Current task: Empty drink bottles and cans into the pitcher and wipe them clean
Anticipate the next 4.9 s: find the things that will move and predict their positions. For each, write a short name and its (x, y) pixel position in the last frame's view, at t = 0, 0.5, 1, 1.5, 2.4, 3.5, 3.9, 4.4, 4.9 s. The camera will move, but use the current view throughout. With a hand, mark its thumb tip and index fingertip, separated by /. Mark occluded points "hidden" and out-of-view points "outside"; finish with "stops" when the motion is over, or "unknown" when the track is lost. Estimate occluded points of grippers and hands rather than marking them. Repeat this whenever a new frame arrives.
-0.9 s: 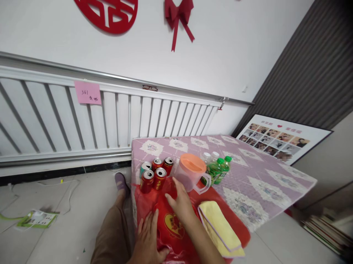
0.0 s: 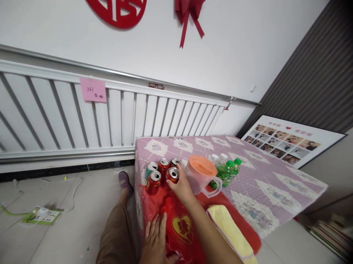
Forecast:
red drink can: (173, 177) (188, 207) (192, 216) (190, 215) (187, 214) (188, 216) stops
left hand: (171, 258)/(163, 216) (170, 256)/(162, 216) (169, 256)/(162, 216) (170, 255)/(162, 216) (170, 255)/(162, 216) (168, 255)/(162, 217) (166, 253)/(162, 217) stops
right hand: (169, 180)/(176, 162) (190, 217)/(184, 188) (193, 230)/(191, 195) (185, 222)/(200, 198) (183, 222)/(195, 199) (186, 224)/(198, 202) (204, 233)/(207, 216) (205, 236)/(202, 225) (208, 236)/(204, 227)

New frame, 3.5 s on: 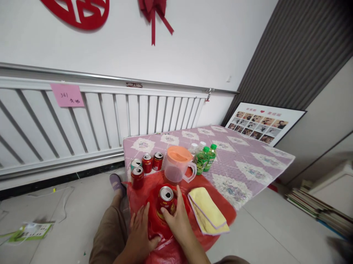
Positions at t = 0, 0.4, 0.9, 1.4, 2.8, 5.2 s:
left hand: (154, 237)/(148, 206) (152, 236)/(148, 206) (151, 236)/(147, 206) (151, 237)/(146, 205) (148, 195)/(149, 190) (153, 201)/(151, 187)
right hand: (166, 207)/(177, 186) (183, 212)/(186, 197) (185, 214)/(183, 206) (187, 214)/(185, 207) (190, 213)/(188, 208) unknown

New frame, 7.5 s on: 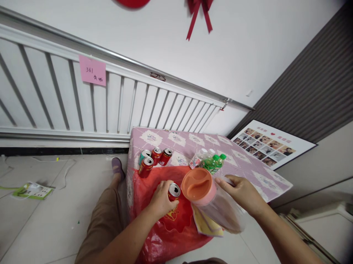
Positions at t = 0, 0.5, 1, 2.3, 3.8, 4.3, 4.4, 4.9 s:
right hand: (215, 178)/(229, 190) (211, 177)/(225, 188) (209, 175)/(222, 187) stops

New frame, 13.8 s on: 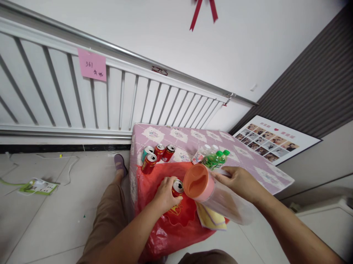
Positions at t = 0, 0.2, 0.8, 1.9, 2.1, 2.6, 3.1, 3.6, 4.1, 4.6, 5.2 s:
clear pitcher with orange lid: (216, 194) (216, 194) (216, 194) (213, 196) (211, 196) (212, 174) (195, 158) (190, 157) stops
yellow cloth: (211, 218) (211, 218) (211, 218) (211, 218) (211, 218) (211, 218) (211, 218) (211, 218) (211, 218) (213, 210) (211, 209)
right hand: (212, 172)/(225, 182) (211, 172)/(225, 182) (211, 172)/(225, 182) (214, 174)/(227, 184) (218, 174)/(230, 185) (236, 159)/(239, 175) (218, 156)/(213, 166) (208, 159)/(204, 166) (221, 192)/(219, 189) (210, 198)/(210, 189) (211, 204)/(208, 189)

